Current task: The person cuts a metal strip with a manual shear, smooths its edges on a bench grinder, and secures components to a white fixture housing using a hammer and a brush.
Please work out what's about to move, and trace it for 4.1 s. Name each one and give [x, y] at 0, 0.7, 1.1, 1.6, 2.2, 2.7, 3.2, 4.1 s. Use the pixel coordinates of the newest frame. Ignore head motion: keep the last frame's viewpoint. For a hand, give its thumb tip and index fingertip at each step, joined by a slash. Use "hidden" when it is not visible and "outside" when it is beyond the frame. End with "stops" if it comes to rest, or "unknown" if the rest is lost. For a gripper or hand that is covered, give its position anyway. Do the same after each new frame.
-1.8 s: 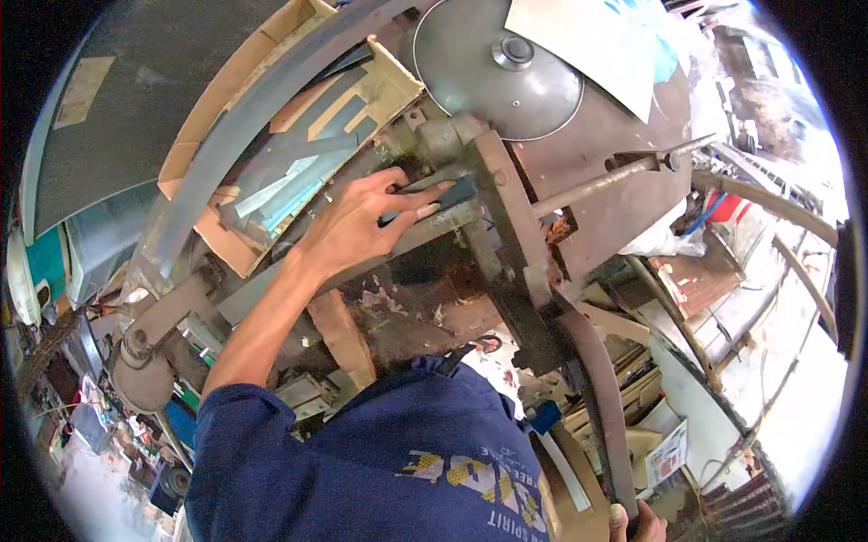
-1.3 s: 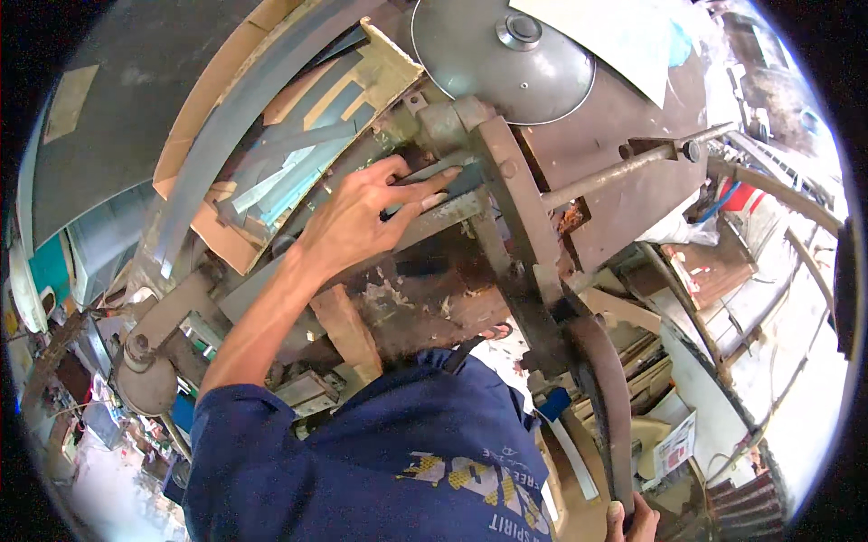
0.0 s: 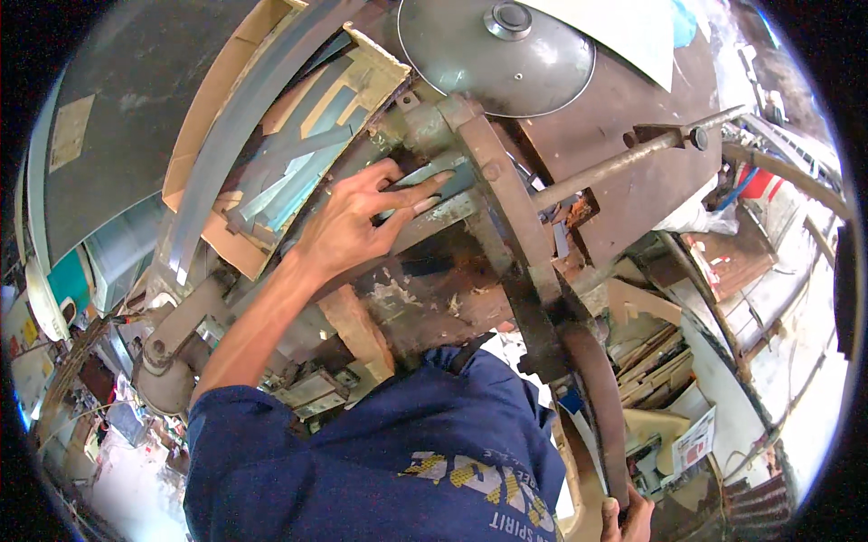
dark metal strip: [434, 190] [398, 188] [375, 197] [366, 198] hidden hidden hidden hidden
small dark metal piece: hidden hidden hidden [558, 206] [661, 472] outside outside [373, 503]
rusty shear lever: [604, 397] [570, 393] [570, 393] [570, 393] [570, 393] [570, 393] hidden hidden
left hand: [414, 208]/[438, 182] [397, 207]/[414, 183] [386, 216]/[400, 194] [378, 206]/[388, 184] [657, 460]/[677, 461] [560, 541]/outside outside [374, 505]/[374, 502]
right hand: [602, 499]/[616, 486] [597, 305]/[596, 297] [577, 218]/[580, 203] [561, 223]/[567, 209] [669, 477]/[675, 453] outside outside [344, 517]/[344, 518]

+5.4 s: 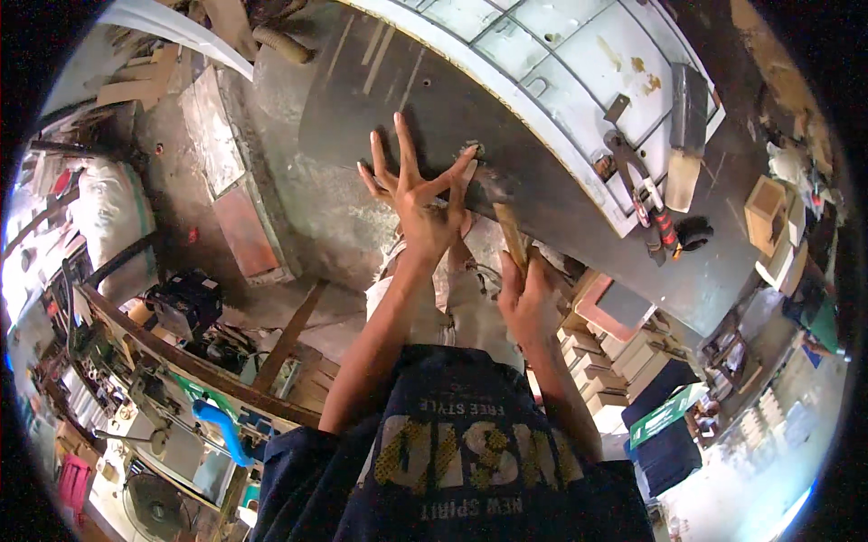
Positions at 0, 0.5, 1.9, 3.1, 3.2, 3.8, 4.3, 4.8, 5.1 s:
small dark metal piece: [473, 152] [476, 152] [390, 515] [370, 525] [369, 529] [366, 528] [396, 489] [404, 493] [342, 512]
left hand: [460, 178]/[472, 154] [461, 174]/[473, 153] [394, 523]/[268, 532] [437, 451]/[433, 455] [454, 486]/[452, 459] [458, 499]/[448, 460] [454, 500]/[444, 467] [458, 496]/[445, 466] [377, 502]/[365, 507]
right hand: [503, 260]/[522, 244] [507, 251]/[522, 239] [408, 485]/[380, 462] [369, 528]/[368, 521] [368, 532]/[369, 526] [368, 530]/[367, 525] [388, 485]/[390, 492] [392, 489]/[394, 494] [349, 517]/[339, 509]

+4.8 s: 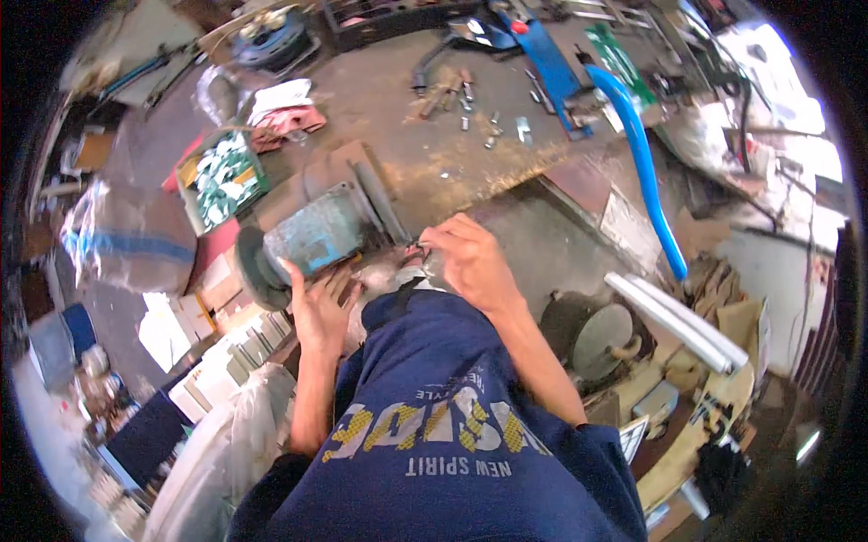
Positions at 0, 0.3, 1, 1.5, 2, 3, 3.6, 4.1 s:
small dark metal piece: [416, 244] [591, 299] [578, 442] [595, 452] [587, 458] hidden hidden hidden
dark brush with pale tip: [520, 505] [520, 505] [520, 505] [503, 497] [506, 503] [609, 499] [616, 518] [610, 510]
left hand: [289, 266]/[341, 258] [515, 288]/[526, 260] [577, 440]/[581, 439] [595, 449]/[597, 450] [585, 452]/[599, 458] [598, 439]/[619, 441] [625, 396]/[614, 384] [629, 398]/[617, 386]
right hand: [449, 248]/[434, 233] [589, 316]/[592, 295] [536, 491]/[537, 499] [518, 491]/[509, 507] [518, 497]/[509, 513] [610, 502]/[616, 497] [607, 531]/[625, 524] [603, 513]/[613, 518]

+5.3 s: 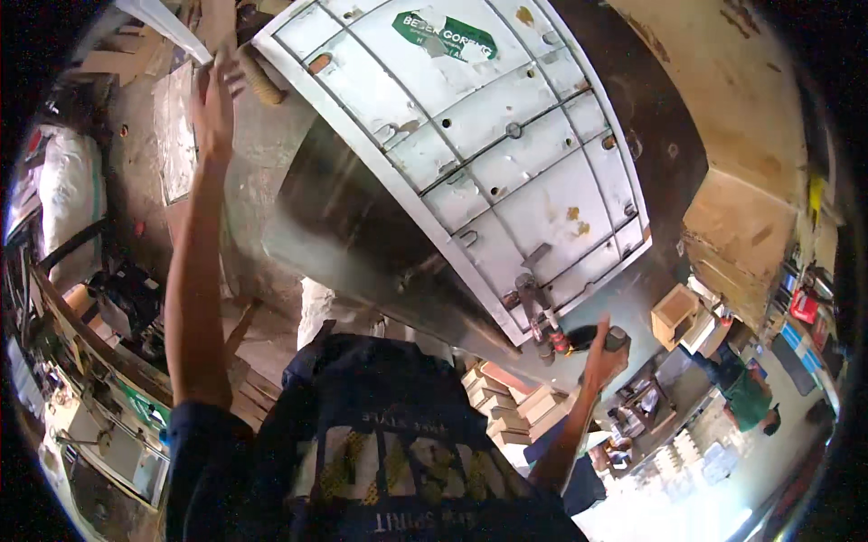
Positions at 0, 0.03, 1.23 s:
left hand: [220, 68]/[233, 64] [217, 50]/[229, 46] [226, 37]/[230, 29]
right hand: [601, 316]/[609, 329] [606, 319]/[613, 332] [524, 360]/[555, 337]

